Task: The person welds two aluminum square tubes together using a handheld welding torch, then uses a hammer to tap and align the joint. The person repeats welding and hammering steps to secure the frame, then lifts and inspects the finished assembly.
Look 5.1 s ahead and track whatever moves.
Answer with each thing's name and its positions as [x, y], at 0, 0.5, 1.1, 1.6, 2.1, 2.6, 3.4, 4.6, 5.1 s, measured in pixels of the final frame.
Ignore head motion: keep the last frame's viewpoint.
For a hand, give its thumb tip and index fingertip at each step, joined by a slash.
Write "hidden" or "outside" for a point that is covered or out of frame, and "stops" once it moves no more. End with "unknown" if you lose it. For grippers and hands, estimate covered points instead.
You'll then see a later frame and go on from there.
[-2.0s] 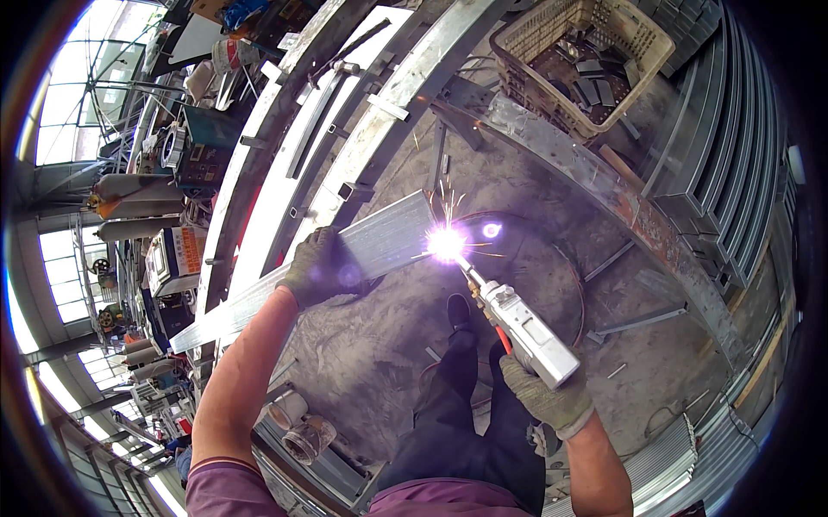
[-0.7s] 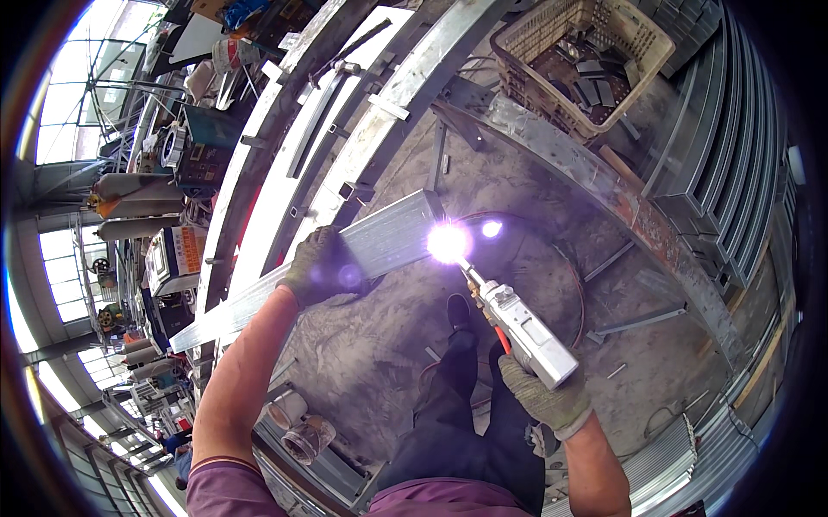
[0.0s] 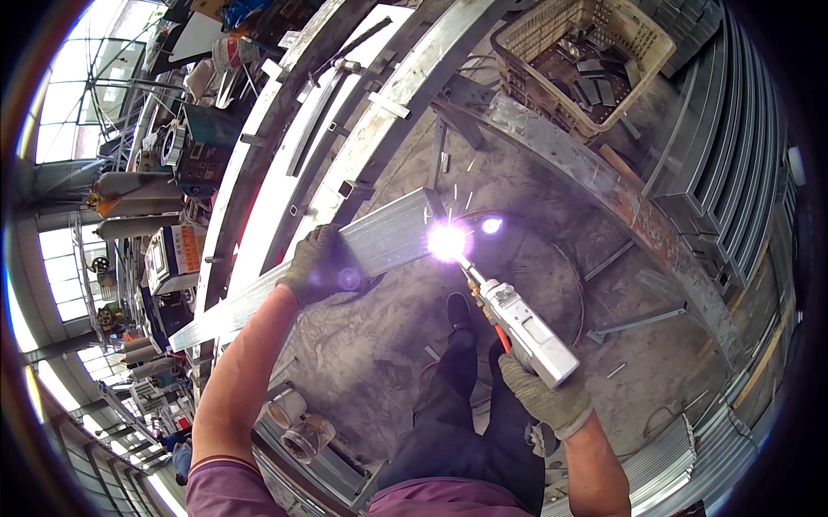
silver handheld welding torch: [527, 331] [526, 333] [530, 338] [536, 337] [529, 334] [535, 351] [688, 185] [660, 147] [667, 149]
long narrow aluminum tube frame: [342, 253] [342, 253] [338, 255] [338, 254] [339, 254] [288, 282] [295, 281] [279, 283] [290, 282]
left hand: [365, 289]/[336, 231] [361, 288]/[335, 232] [364, 289]/[336, 231] [365, 290]/[336, 229] [366, 287]/[338, 228] [369, 289]/[344, 230] [378, 289]/[357, 231] [366, 303]/[344, 242] [379, 295]/[357, 229]
right hand: [504, 362]/[511, 343] [505, 364]/[513, 340] [508, 367]/[515, 346] [511, 368]/[518, 347] [506, 363]/[513, 346] [525, 374]/[536, 359] [657, 213]/[661, 209] [656, 220]/[668, 222] [572, 318]/[578, 315]

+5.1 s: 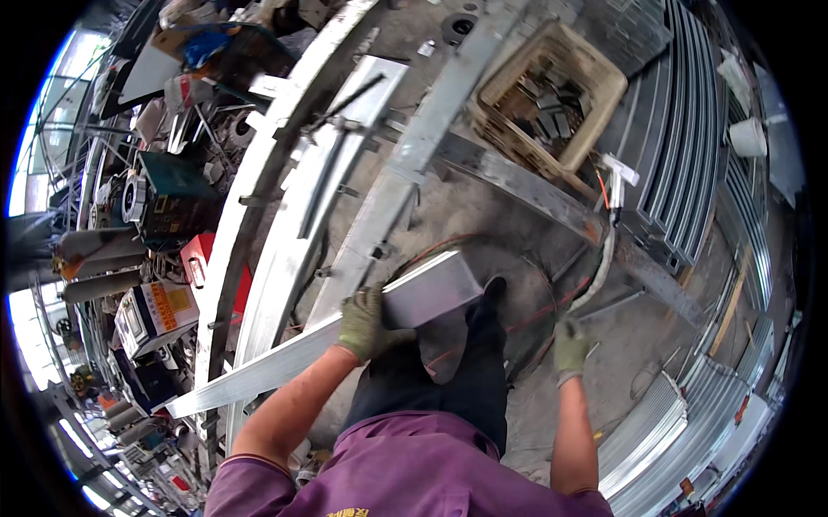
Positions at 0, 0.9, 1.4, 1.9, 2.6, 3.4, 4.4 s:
long narrow aluminum tube frame: [323, 339] [272, 369] [397, 336] [401, 340] [409, 349] [426, 329] [527, 379]
left hand: [409, 336]/[379, 281] [307, 374]/[291, 358] [349, 369]/[333, 360] [347, 378]/[338, 363] [283, 385]/[281, 371] [271, 376]/[275, 356] [330, 408]/[334, 389]
right hand: [560, 323]/[563, 320] [446, 314]/[432, 314] [485, 321]/[473, 318] [423, 332]/[440, 330] [433, 345]/[432, 343] [382, 361]/[384, 353] [515, 414]/[509, 409]

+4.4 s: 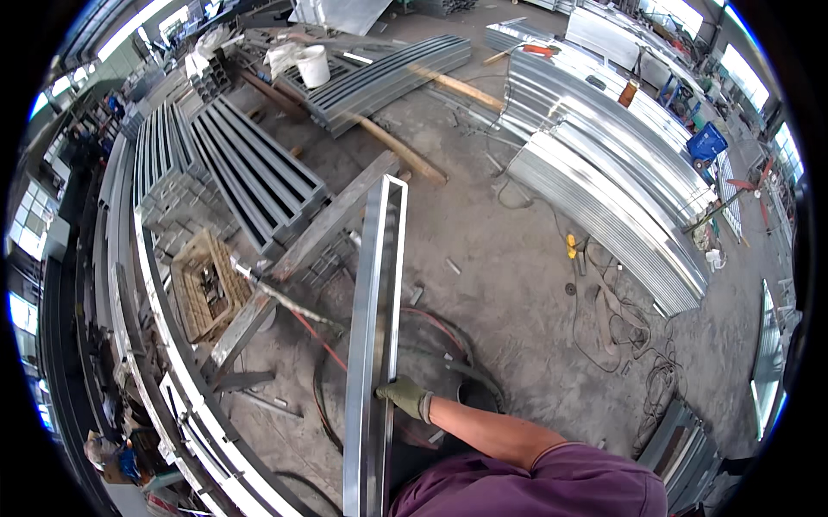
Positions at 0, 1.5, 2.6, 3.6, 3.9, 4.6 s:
long narrow aluminum tube frame: [370, 368] [466, 209] [461, 129] [447, 79] [432, 76] [386, 79]
left hand: outside [431, 335]/[408, 338] [445, 183]/[427, 189] [426, 87]/[413, 89] [418, 74]/[409, 80] [395, 65]/[392, 68]
right hand: [373, 391]/[376, 395] [463, 228]/[465, 237] [459, 147]/[462, 157] [452, 82]/[452, 88] [450, 74]/[449, 79] [435, 59]/[434, 63]

